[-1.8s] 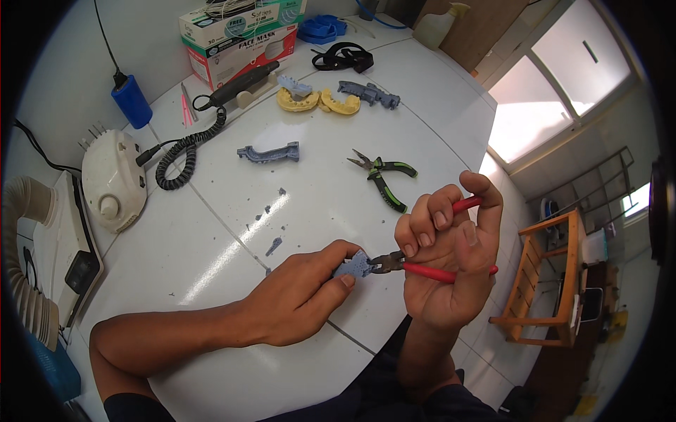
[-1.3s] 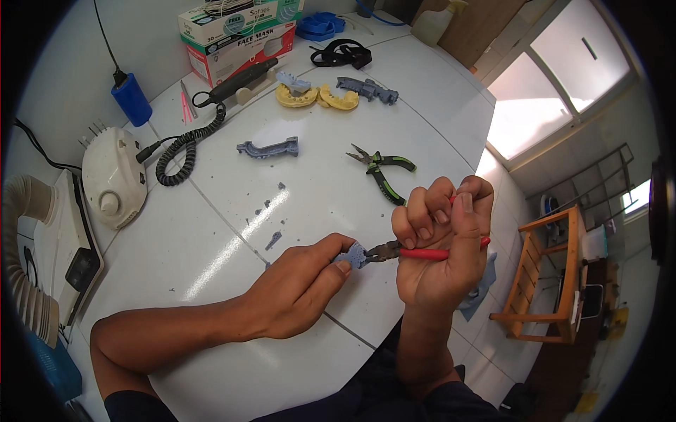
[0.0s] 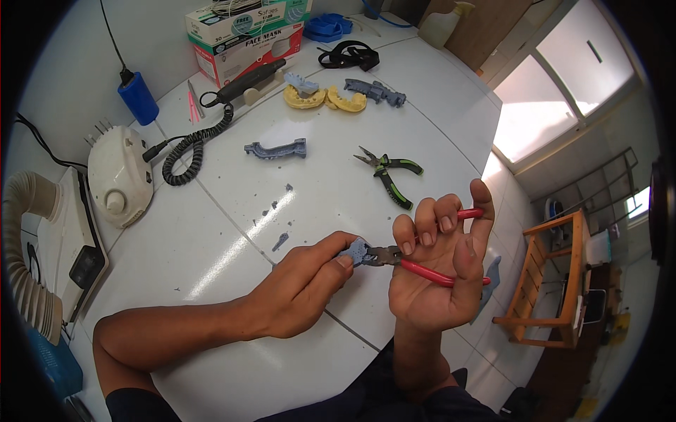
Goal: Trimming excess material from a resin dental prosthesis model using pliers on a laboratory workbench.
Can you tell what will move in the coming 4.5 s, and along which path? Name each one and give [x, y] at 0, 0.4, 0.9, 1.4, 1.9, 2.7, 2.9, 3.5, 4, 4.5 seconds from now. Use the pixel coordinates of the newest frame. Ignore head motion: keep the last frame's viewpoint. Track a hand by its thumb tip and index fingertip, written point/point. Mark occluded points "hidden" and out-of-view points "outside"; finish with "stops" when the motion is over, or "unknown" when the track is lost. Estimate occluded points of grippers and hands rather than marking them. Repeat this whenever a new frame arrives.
red-handled cutting pliers: [412, 254] [409, 254] [412, 253] [415, 252] [410, 248] [395, 260] [398, 258] [408, 254] [400, 258] [396, 256]
left hand: [342, 261]/[362, 258] [344, 260]/[359, 261] [345, 264]/[358, 263] [346, 261]/[355, 272] [345, 259]/[359, 272] [341, 257]/[350, 270] [342, 256]/[353, 267] [358, 293]/[375, 262] [357, 289]/[375, 269] [358, 287]/[376, 256]
right hand: [467, 243]/[474, 178] [449, 242]/[468, 187] [458, 219]/[462, 214] [493, 205]/[464, 217] [468, 201]/[451, 197] [452, 239]/[460, 209] [451, 235]/[460, 213] [471, 246]/[461, 175] [447, 262]/[460, 188] [435, 267]/[462, 180]

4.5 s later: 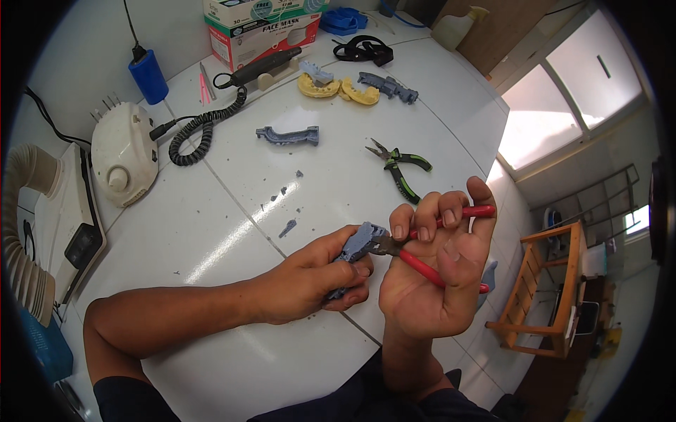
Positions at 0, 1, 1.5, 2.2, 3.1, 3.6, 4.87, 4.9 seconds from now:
blue-gray resin dental model: [354, 247] [357, 248] [355, 249] [346, 240] [361, 266] [377, 282] [374, 288] [373, 289]
red-handled cutting pliers: [409, 247] [406, 252] [403, 254] [447, 270] [461, 263] [452, 280] [437, 273] [437, 273]
left hand: [366, 278]/[385, 248] [374, 276]/[385, 249] [377, 274]/[378, 244] [344, 251]/[382, 234] [361, 254]/[395, 259] [365, 280]/[384, 279] [384, 322]/[377, 280] [384, 320]/[376, 280]
right hand: [449, 259]/[475, 177] [442, 256]/[470, 207] [435, 258]/[471, 217] [479, 291]/[518, 213] [534, 303]/[537, 177] [535, 308]/[542, 192] [499, 274]/[508, 222] [498, 273]/[507, 223]

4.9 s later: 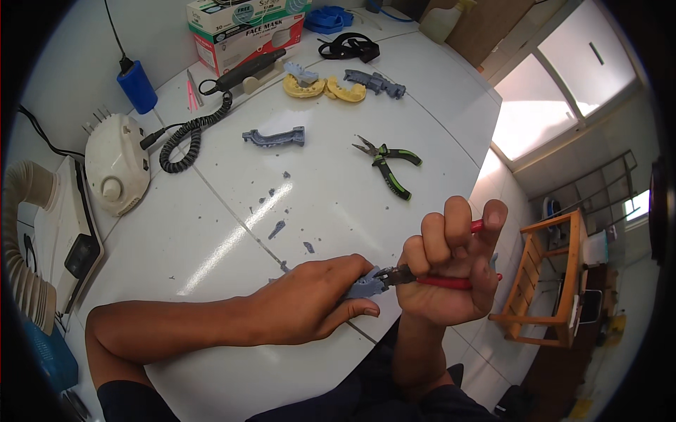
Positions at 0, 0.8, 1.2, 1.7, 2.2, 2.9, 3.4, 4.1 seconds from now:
red-handled cutting pliers: [425, 270] [421, 266] [424, 269] [429, 270] [425, 266] [417, 264] [423, 264] [438, 279]
left hand: [376, 318]/[367, 278] [372, 308]/[361, 278] [372, 303]/[366, 269] [379, 304]/[373, 267] [379, 295]/[367, 271] [372, 300]/[360, 278] [373, 309]/[363, 277] [374, 320]/[373, 282]
right hand: [489, 268]/[496, 216] [467, 271]/[487, 225] [474, 298]/[511, 210] [481, 297]/[523, 214] [476, 292]/[518, 207] [463, 268]/[489, 220] [474, 268]/[498, 216] [489, 303]/[520, 237]

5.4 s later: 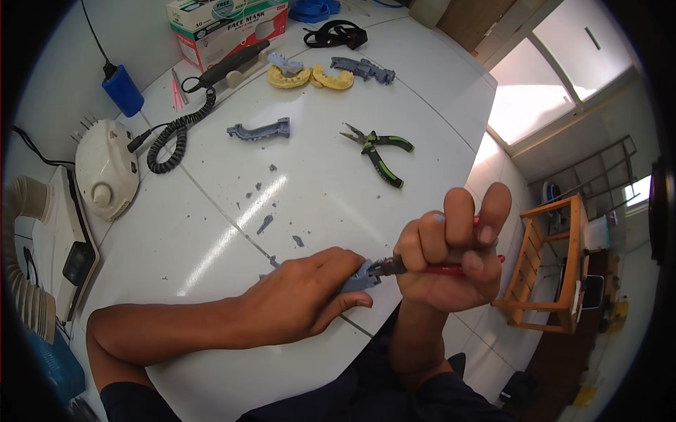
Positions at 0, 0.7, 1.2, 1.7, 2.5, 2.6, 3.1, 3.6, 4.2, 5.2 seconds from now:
blue-gray resin dental model: [359, 280] [355, 279] [356, 283] [357, 288] [415, 313] [412, 310] [396, 291] [396, 285] [396, 282] [394, 279]
red-handled cutting pliers: [423, 260] [426, 249] [423, 258] [429, 267] [470, 305] [466, 300] [457, 276] [455, 274] [455, 275] [457, 283]
left hand: [365, 305]/[360, 267] [363, 301]/[352, 263] [361, 304]/[351, 266] [360, 309]/[350, 273] [396, 329]/[402, 300] [391, 326]/[397, 296] [383, 309]/[386, 275] [387, 304]/[386, 269] [385, 299]/[386, 266] [394, 296]/[385, 264]
right hand: [468, 266]/[488, 232] [489, 256]/[491, 182] [476, 267]/[471, 186] [475, 277]/[482, 228] [510, 327]/[533, 307] [508, 322]/[531, 301] [493, 282]/[507, 265] [488, 285]/[502, 264] [482, 282]/[501, 264] [489, 300]/[493, 300]

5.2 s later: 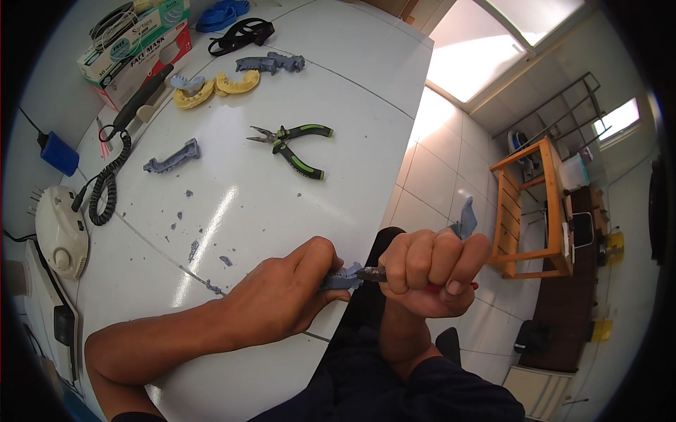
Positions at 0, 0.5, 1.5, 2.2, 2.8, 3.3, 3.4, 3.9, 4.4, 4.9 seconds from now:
blue-gray resin dental model: [340, 280] [345, 285] [343, 279] [336, 267] [342, 275] [343, 280] [342, 280] [343, 281] [353, 282] [344, 273]
red-handled cutting pliers: [405, 276] [413, 273] [418, 266] [412, 260] [405, 258] [403, 259] [401, 257] [400, 253] [412, 279] [401, 307]
left hand: [344, 297]/[326, 266] [339, 308]/[332, 266] [346, 307]/[331, 264] [351, 288]/[329, 253] [347, 299]/[331, 261] [345, 303]/[328, 266] [345, 302]/[328, 265] [343, 304]/[327, 267] [344, 308]/[335, 265] [346, 298]/[327, 255]
right hand: [448, 291]/[454, 287] [466, 291]/[474, 264] [471, 289]/[488, 240] [468, 287]/[484, 195] [461, 276]/[475, 177] [460, 262]/[464, 227] [459, 259]/[459, 219] [449, 240]/[444, 214] [471, 298]/[487, 279] [434, 345]/[468, 336]

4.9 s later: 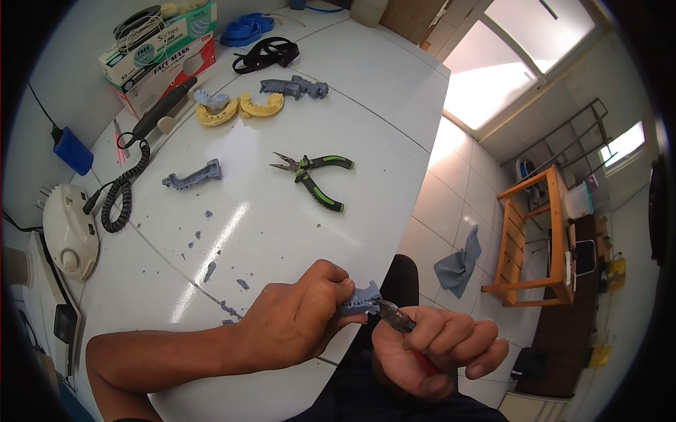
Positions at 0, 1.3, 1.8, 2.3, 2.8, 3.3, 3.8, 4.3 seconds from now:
blue-gray resin dental model: [358, 302] [351, 295] [354, 302] [354, 306] [308, 219] [308, 208] [320, 223] [324, 234]
red-handled cutting pliers: [412, 335] [411, 287] [410, 279] [409, 278] [390, 217] [392, 217] [395, 224] [386, 233]
left hand: [358, 325]/[344, 284] [353, 314]/[335, 281] [353, 320]/[339, 287] [356, 323]/[339, 293] [304, 236]/[312, 191] [311, 224]/[318, 188] [320, 240]/[326, 203] [325, 254]/[326, 216]
right hand: [441, 372]/[472, 364] [456, 283]/[465, 261] [456, 263]/[459, 242] [448, 254]/[450, 238] [428, 218]/[437, 175] [443, 222]/[444, 164] [451, 242]/[453, 160] [440, 240]/[435, 165]

